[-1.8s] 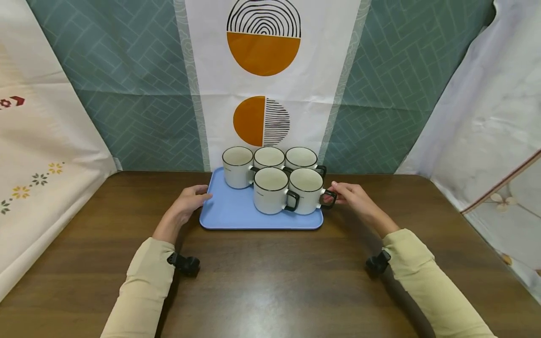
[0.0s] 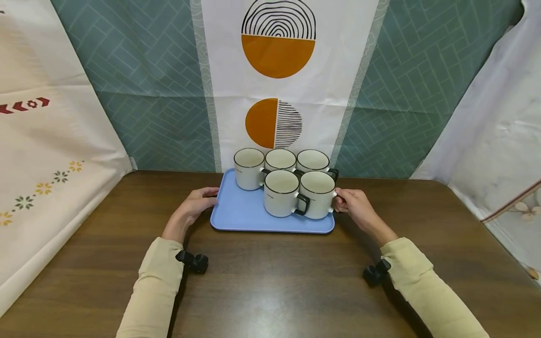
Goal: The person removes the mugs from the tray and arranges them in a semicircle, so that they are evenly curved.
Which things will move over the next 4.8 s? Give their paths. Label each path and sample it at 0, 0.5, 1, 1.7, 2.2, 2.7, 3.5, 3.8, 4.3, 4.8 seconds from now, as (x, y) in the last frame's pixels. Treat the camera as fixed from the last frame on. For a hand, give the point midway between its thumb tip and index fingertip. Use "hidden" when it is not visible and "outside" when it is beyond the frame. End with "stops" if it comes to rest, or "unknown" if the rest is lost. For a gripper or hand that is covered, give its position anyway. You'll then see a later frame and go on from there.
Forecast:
white mug with black handle: (317, 195) (328, 189) (351, 159) (370, 168) (359, 174) stops
right hand: (336, 197) (350, 189) (380, 162) (391, 168) (377, 175) (377, 178) (377, 163) (344, 174) (306, 192) (290, 208)

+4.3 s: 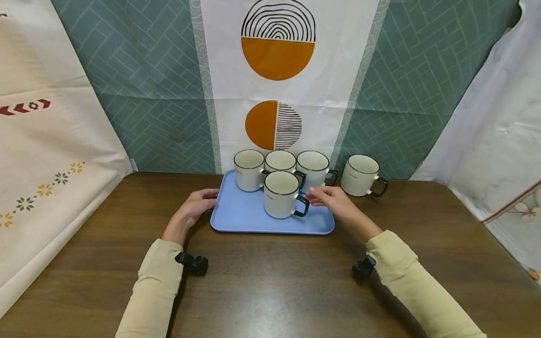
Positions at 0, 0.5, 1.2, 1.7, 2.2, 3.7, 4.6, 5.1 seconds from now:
white mug with black handle: (281, 194) (281, 194) (278, 196) (279, 201) (321, 162) (398, 180) (392, 188) (391, 187)
right hand: (306, 193) (290, 209) (290, 201) (298, 202) (347, 167) (416, 181) (409, 194) (402, 193)

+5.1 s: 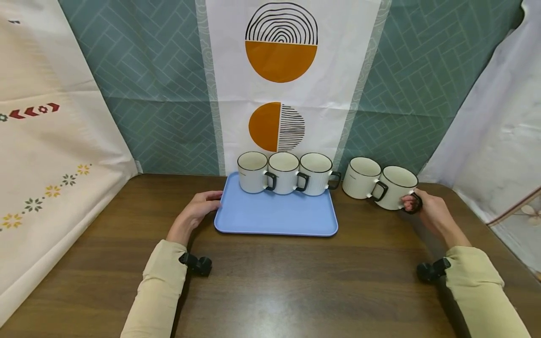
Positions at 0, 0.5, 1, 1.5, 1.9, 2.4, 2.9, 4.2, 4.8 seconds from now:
white mug with black handle: (315, 174) (315, 174) (315, 174) (315, 174) (315, 174) (315, 174) (315, 174) (373, 144) (441, 164)
right hand: (406, 194) (406, 197) (413, 176) (347, 171) (335, 171) (322, 181) (328, 178) (407, 146) (480, 171)

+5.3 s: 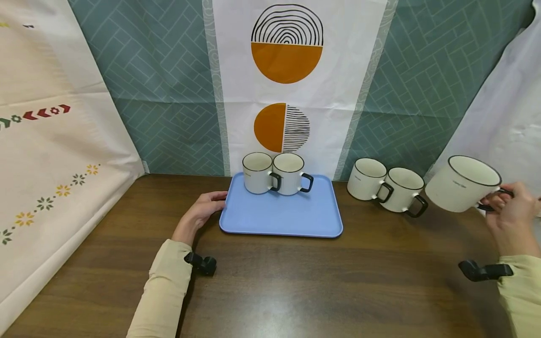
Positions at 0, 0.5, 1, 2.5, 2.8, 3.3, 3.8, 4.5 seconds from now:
white mug with black handle: (450, 187) (451, 210) (445, 213) (431, 214) stops

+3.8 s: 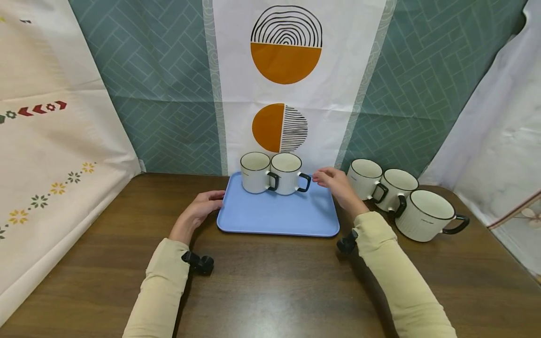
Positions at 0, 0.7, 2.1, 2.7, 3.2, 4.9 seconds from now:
white mug with black handle: (286, 174) (285, 174) (296, 173) (327, 185) (362, 220) hidden
right hand: (313, 172) (294, 177) (310, 173) (352, 188) (392, 222) unknown

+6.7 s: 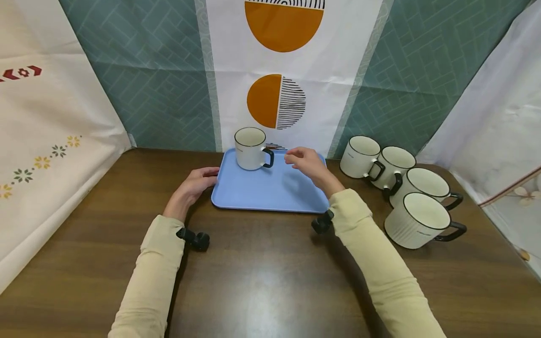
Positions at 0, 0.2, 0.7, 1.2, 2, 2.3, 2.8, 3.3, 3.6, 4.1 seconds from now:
white mug with black handle: (250, 148) (250, 148) (250, 149) (248, 153) (246, 162) (255, 162) (281, 176) (314, 200) (342, 217) (368, 232)
right hand: (283, 155) (272, 152) (258, 161) (261, 161) (259, 161) (270, 164) (300, 181) (341, 206) (372, 225) (400, 246)

